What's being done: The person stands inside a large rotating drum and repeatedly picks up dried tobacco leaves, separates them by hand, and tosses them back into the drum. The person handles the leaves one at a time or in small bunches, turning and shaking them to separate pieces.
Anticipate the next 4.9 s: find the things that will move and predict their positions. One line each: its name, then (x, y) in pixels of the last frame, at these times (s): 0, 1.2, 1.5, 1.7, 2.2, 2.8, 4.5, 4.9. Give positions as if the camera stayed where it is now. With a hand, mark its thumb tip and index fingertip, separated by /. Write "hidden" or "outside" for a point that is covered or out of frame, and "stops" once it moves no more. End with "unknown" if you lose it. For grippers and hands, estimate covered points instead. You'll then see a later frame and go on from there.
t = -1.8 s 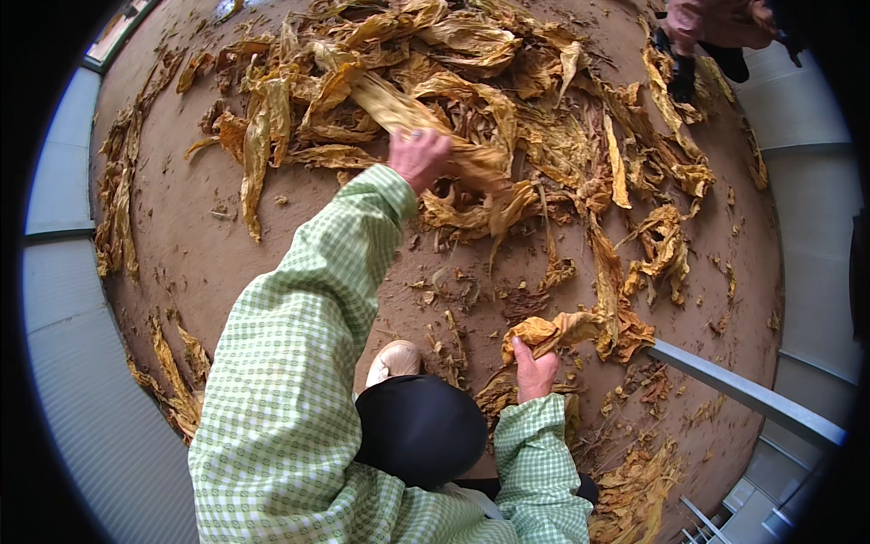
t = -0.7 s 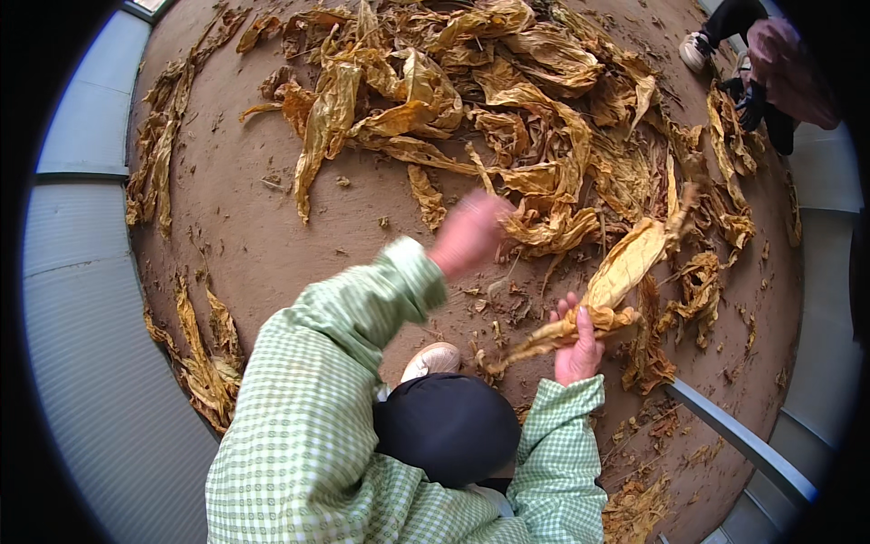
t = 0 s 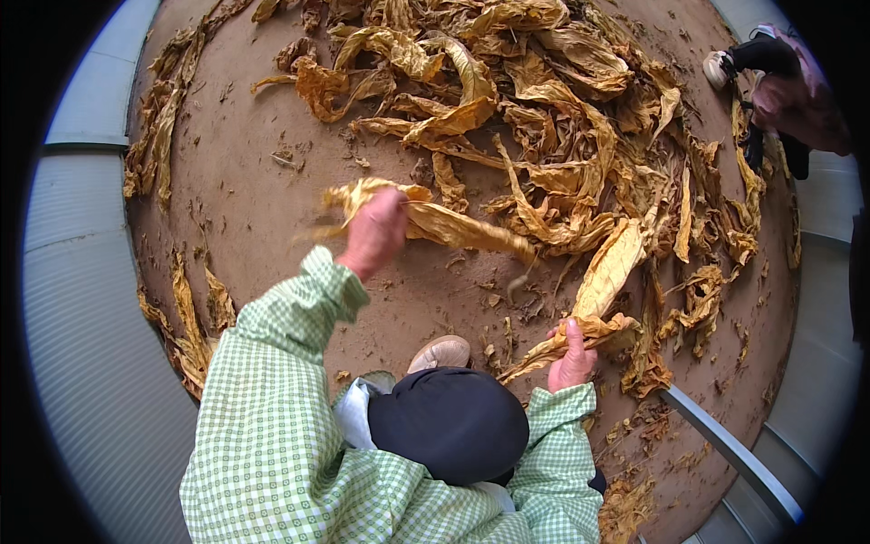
bundle of dried tobacco leaves: (593, 326) (600, 300) (624, 307) (620, 311) (613, 320) (600, 303) (649, 349) (618, 314)
long tan tobacco leaf: (428, 220) (619, 249) (649, 268) (648, 271) (643, 277) hidden hidden hidden
curved golden tobacco leaf: (472, 95) (472, 95) (475, 94) (507, 191) (486, 178) (617, 270) hidden hidden
thin twisted tobacco leaf: hidden (449, 142) (449, 142) (449, 142) (449, 142) (449, 142) (576, 179) (600, 269)
left hand: (404, 219)/(405, 204) (560, 250)/(558, 221) (447, 136)/(442, 137) (489, 262)/(491, 252) (420, 207)/(414, 183) (560, 277)/(557, 262) (509, 157)/(508, 159) (561, 356)/(566, 346)
right hand: (574, 322)/(576, 317) (557, 310)/(569, 303) (586, 314)/(589, 311) (581, 322)/(581, 320) (571, 334)/(571, 333) (546, 328)/(561, 322) (611, 388)/(613, 376) (579, 348)/(579, 335)

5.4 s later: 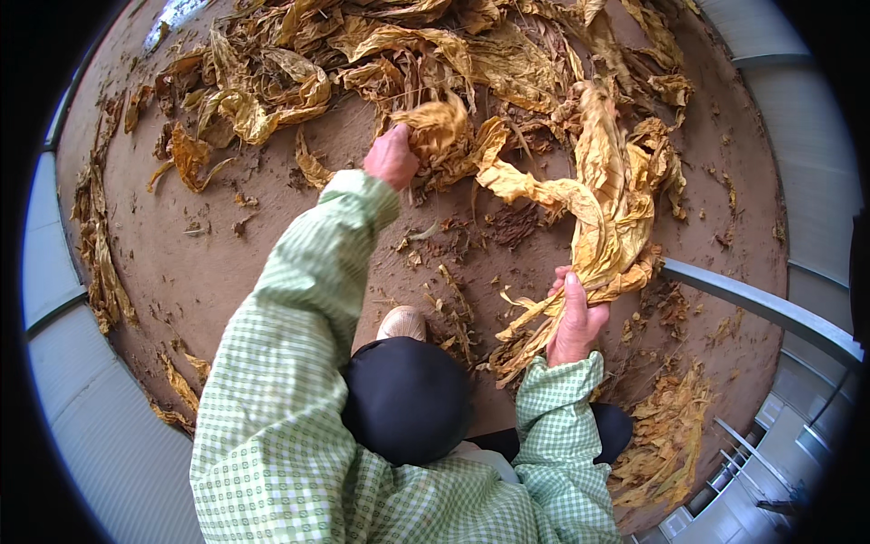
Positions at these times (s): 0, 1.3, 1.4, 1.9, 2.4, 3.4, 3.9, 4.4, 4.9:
bundle of dried tobacco leaves: (609, 218) (571, 216) (565, 228) (623, 258) (594, 249) (564, 213) (633, 245) stops
crumpled golden tobacco leaf: (435, 125) (526, 174) (543, 182) hidden hidden hidden hidden hidden hidden
small narrow tobacco leaf: hidden (455, 158) (455, 158) (456, 158) (365, 165) (525, 186) hidden hidden hidden
long arched tobacco leaf: (415, 41) (415, 41) (415, 41) (415, 41) (415, 41) (415, 41) (426, 40) (427, 61) (417, 62)
left hand: (405, 152)/(400, 144) (506, 256)/(517, 255) (514, 250)/(527, 248) (420, 188)/(425, 182) (332, 194)/(327, 176) (486, 207)/(491, 203) (361, 139)/(362, 134) (485, 283)/(510, 257) (458, 197)/(463, 193)
right hand: (573, 275)/(583, 260) (532, 278)/(565, 256) (530, 285)/(552, 269) (586, 296)/(587, 292) (553, 288)/(548, 294) (527, 272)/(540, 260) (595, 292)/(595, 286) (596, 290)/(597, 284) (594, 296)/(595, 290)

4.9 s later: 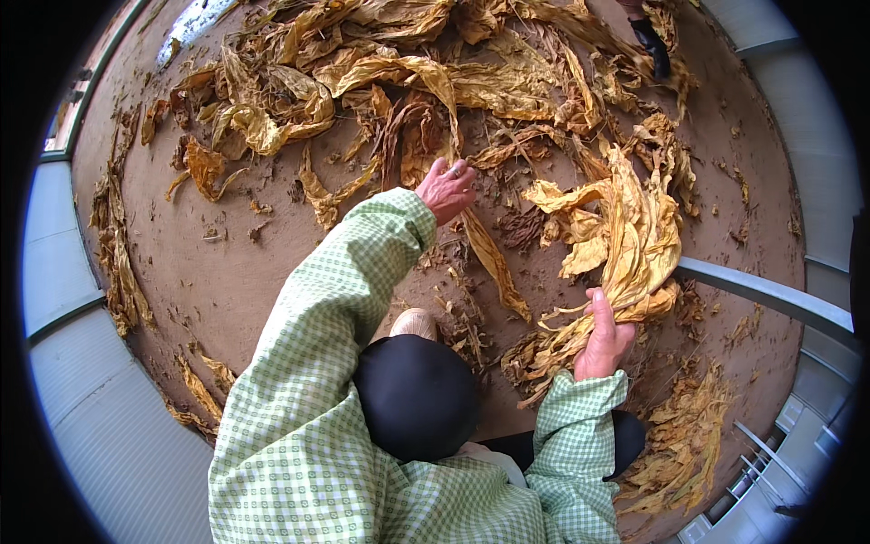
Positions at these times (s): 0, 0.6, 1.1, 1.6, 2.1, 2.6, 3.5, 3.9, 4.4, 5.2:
bundle of dried tobacco leaves: (633, 245) (630, 251) (629, 238) (625, 240) (604, 221) (612, 234) (632, 242) (638, 252) (639, 250) (618, 208)
long arched tobacco leaf: (415, 72) (412, 72) (331, 31) (478, 27) (421, 79) (383, 59) (334, 58) (499, 59) (475, 17) (384, 112)
broad amber tobacco leaf: (500, 88) (500, 88) (500, 88) (492, 70) (486, 92) (478, 68) (462, 69) (512, 110) (549, 64) (477, 135)
dark reddish-brown tobacco leaf: (402, 129) (402, 129) (402, 129) (402, 129) (402, 129) (402, 129) (402, 129) (415, 156) (429, 186) (502, 179)
left hand: (463, 202)/(468, 197) (459, 111)/(440, 112) (388, 46)/(391, 53) (425, 82)/(428, 85) (430, 131)/(422, 138) (408, 119)/(411, 116) (378, 135)/(379, 143) (425, 125)/(433, 123) (434, 51)/(430, 55) (412, 189)/(415, 203)
right hand: (599, 293)/(601, 287) (595, 304)/(598, 298) (592, 293)/(595, 289) (590, 292)/(593, 287) (569, 278)/(580, 267) (571, 285)/(579, 275) (601, 285)/(600, 280) (607, 295)/(602, 291) (610, 290)/(605, 287) (552, 266)/(555, 263)

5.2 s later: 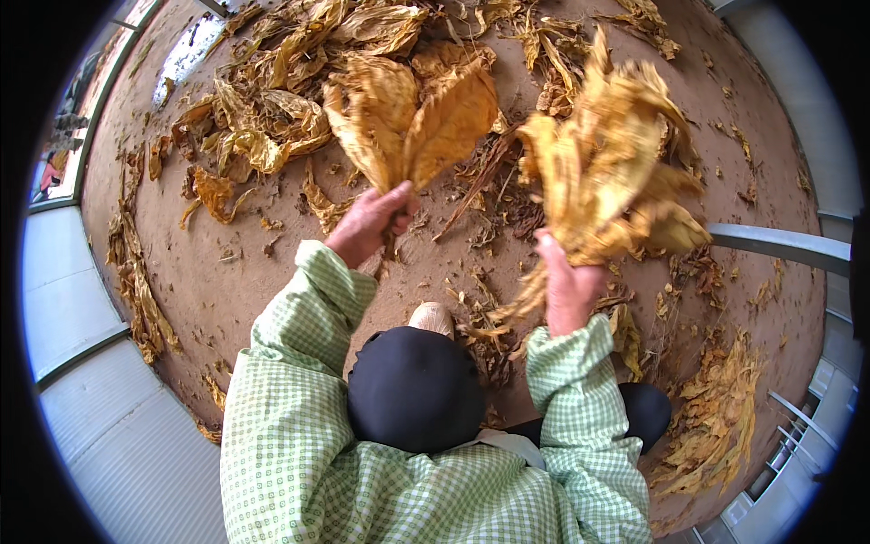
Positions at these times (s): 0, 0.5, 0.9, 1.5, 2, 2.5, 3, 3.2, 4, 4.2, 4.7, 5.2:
bundle of dried tobacco leaves: (605, 170) (555, 166) (653, 177) (589, 170) (642, 176) (642, 190) (609, 185) (610, 187) (622, 183) (622, 163) (628, 144) (599, 148)
long arched tobacco leaf: (370, 116) (472, 111) hidden hidden hidden hidden hidden hidden hidden hidden hidden hidden
broad amber tobacco leaf: (453, 120) (498, 136) hidden hidden hidden hidden hidden hidden hidden hidden hidden hidden
pale yellow tobacco leaf: hidden hidden (480, 108) (480, 108) (480, 108) (427, 127) (415, 224) (423, 250) (403, 74) (392, 100) (414, 153) (452, 159)
wide crumpled orange tobacco leaf: hidden hidden (437, 68) (437, 68) (437, 68) (437, 68) (437, 68) (437, 68) (429, 89) (427, 79) (467, 144) (517, 184)
left hand: (404, 183)/(410, 197) (525, 226)/(520, 216) (460, 221)/(455, 210) (424, 154)/(430, 156) (498, 163)/(506, 156) (412, 139)/(413, 136) (405, 274)/(412, 269) (419, 195)/(429, 187) (402, 115)/(398, 114) (390, 121)/(400, 117) (397, 167)/(409, 164) (430, 196)/(446, 182)
right hand: (548, 237)/(552, 234) (507, 237)/(518, 222) (611, 247)/(620, 229) (544, 230)/(563, 204) (601, 245)/(623, 224) (594, 259)/(614, 240) (572, 258)/(592, 235) (575, 261)/(598, 238) (585, 254)/(606, 230) (579, 229)/(602, 202) (583, 200)/(601, 172) (551, 200)/(552, 190)

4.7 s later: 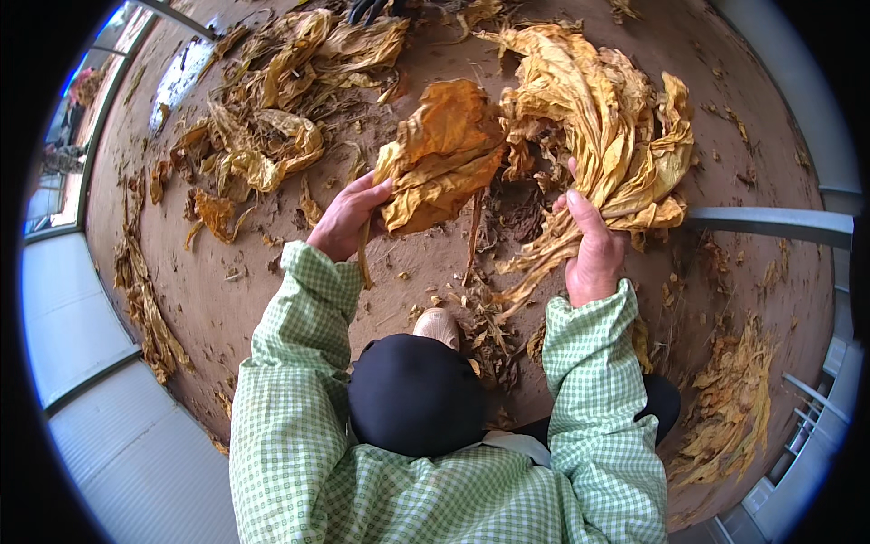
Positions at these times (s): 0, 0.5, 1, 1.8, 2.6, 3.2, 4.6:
bundle of dried tobacco leaves: (614, 136) (594, 144) (591, 147) (557, 152) (576, 228) (769, 450) (778, 415)
pale yellow tobacco leaf: (405, 163) (442, 167) (398, 163) (451, 101) hidden hidden hidden
wide crumpled orange tobacco leaf: (449, 152) (498, 187) (478, 187) (416, 143) hidden hidden hidden
left hand: (390, 178)/(402, 175) (423, 205)/(438, 189) (390, 208)/(406, 212) (481, 165)/(473, 188) (469, 162)/(512, 185) (763, 370)/(754, 370) (773, 406)/(775, 397)
right hand: (574, 197)/(591, 167) (543, 199)/(544, 189) (535, 191)/(556, 168) (517, 207)/(529, 198) (574, 335)/(581, 277) (712, 475)/(725, 444) (745, 372)/(746, 360)

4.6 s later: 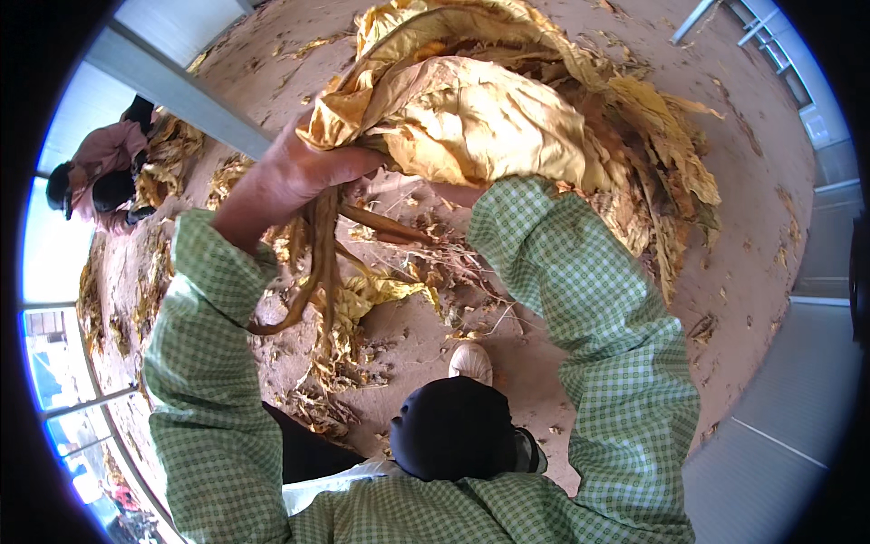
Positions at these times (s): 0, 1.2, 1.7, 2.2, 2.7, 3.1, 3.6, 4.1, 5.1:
bundle of dried tobacco leaves: (476, 109) (664, 88) (657, 106) (616, 98) (569, 123) stops
long orange tobacco leaf: hidden hidden hidden (271, 249) (271, 249) (271, 249) (271, 249) (274, 261) (228, 334)
slender golden tobacco leaf: hidden hidden hidden hidden (201, 258) (201, 258) (201, 258) (201, 258) (226, 328)
greenish-yellow tobacco leaf: (374, 292) (374, 292) (374, 292) (374, 292) (374, 292) (374, 292) (374, 292) (374, 292) (341, 304)
left hand: (373, 162)/(379, 147) (608, 70)/(636, 67) (632, 76)/(593, 74) (633, 143)/(611, 110) (439, 248)/(439, 231) (294, 309)/(295, 290) (229, 388)/(232, 376) (223, 369)/(221, 352) (239, 369)/(248, 360)
right hand: (398, 181)/(384, 176) (642, 98)/(660, 68) (637, 115)/(660, 98) (631, 120)/(649, 103) (654, 119)/(664, 103) (601, 85)/(604, 65) (316, 222)/(307, 208) (305, 271)/(301, 260) (317, 300)/(315, 267)

